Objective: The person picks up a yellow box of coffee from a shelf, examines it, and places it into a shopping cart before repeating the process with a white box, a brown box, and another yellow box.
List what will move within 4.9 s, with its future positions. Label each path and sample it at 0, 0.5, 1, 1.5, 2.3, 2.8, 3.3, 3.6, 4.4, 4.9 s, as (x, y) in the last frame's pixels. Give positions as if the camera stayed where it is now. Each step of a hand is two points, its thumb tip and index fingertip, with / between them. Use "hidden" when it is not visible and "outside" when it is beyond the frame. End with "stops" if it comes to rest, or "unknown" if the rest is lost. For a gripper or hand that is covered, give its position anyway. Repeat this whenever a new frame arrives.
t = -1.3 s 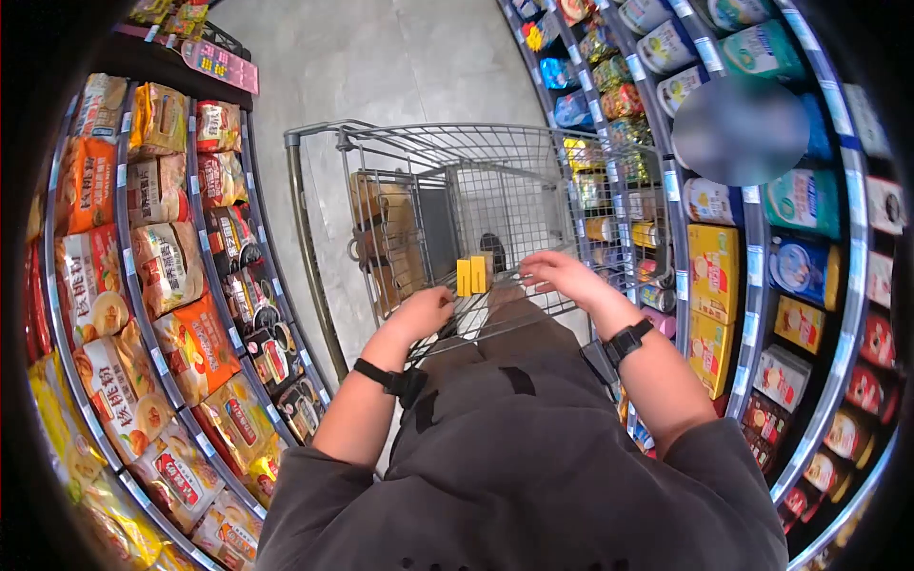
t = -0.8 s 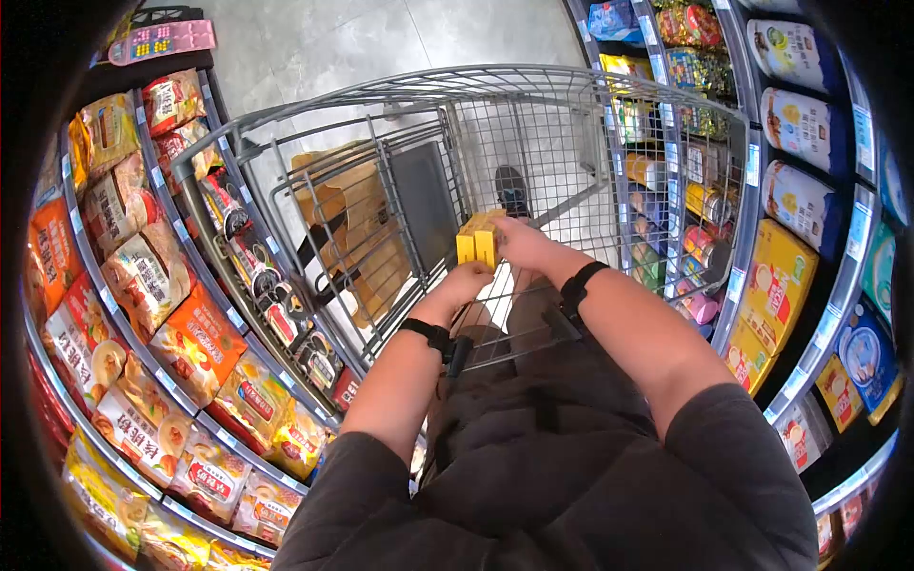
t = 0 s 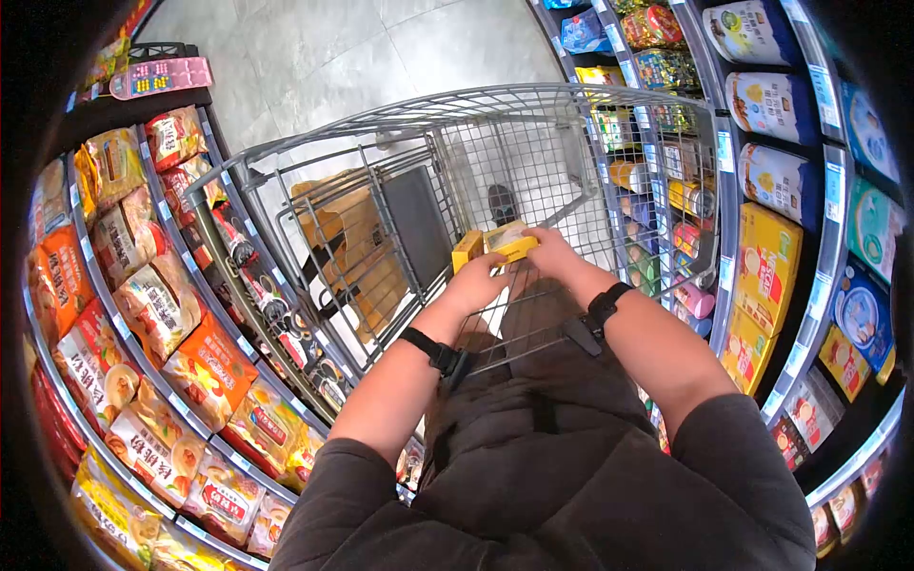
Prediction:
yellow Nescafe coffee box: (510, 244) (497, 353) (403, 548) outside (711, 562) (738, 547) (748, 526) (751, 526) (739, 544) outside
left hand: (508, 278)/(503, 262) (451, 378)/(442, 350) (370, 502)/(374, 532) outside (691, 567)/(721, 544) (726, 547)/(748, 526) (730, 529)/(760, 505) (725, 527)/(769, 509) (706, 539)/(757, 535) (698, 568)/outside
right hand: (530, 255)/(523, 230) (554, 350)/(525, 300) (495, 536)/(463, 525) outside/(505, 563) (680, 561)/(698, 533) (717, 544)/(725, 526) (727, 524)/(732, 508) (726, 521)/(739, 503) (722, 538)/(734, 522) (719, 563)/(735, 546)

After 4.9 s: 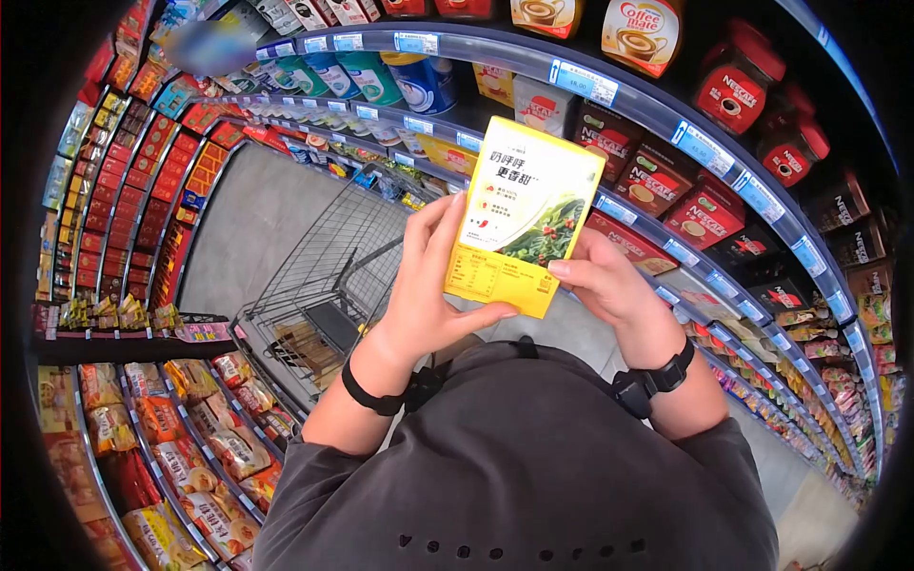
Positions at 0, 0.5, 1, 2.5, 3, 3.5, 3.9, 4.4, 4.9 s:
yellow Nescafe coffee box: (523, 217) (539, 215) (550, 219) (453, 175) (456, 138) (459, 111) (469, 97) stops
left hand: (511, 308)/(463, 194) (521, 302)/(481, 193) (533, 300)/(500, 193) (422, 170)/(450, 168) (430, 154)/(427, 130) (439, 111)/(445, 81) (458, 107)/(453, 86) (464, 102)/(457, 81) (464, 109)/(456, 72)
right hand: (550, 265)/(522, 226) (558, 268)/(535, 224) (566, 262)/(547, 227) (461, 162)/(459, 155) (462, 153)/(472, 138) (460, 136)/(492, 105) (461, 122)/(492, 96) (458, 107)/(495, 93) (460, 110)/(497, 93)

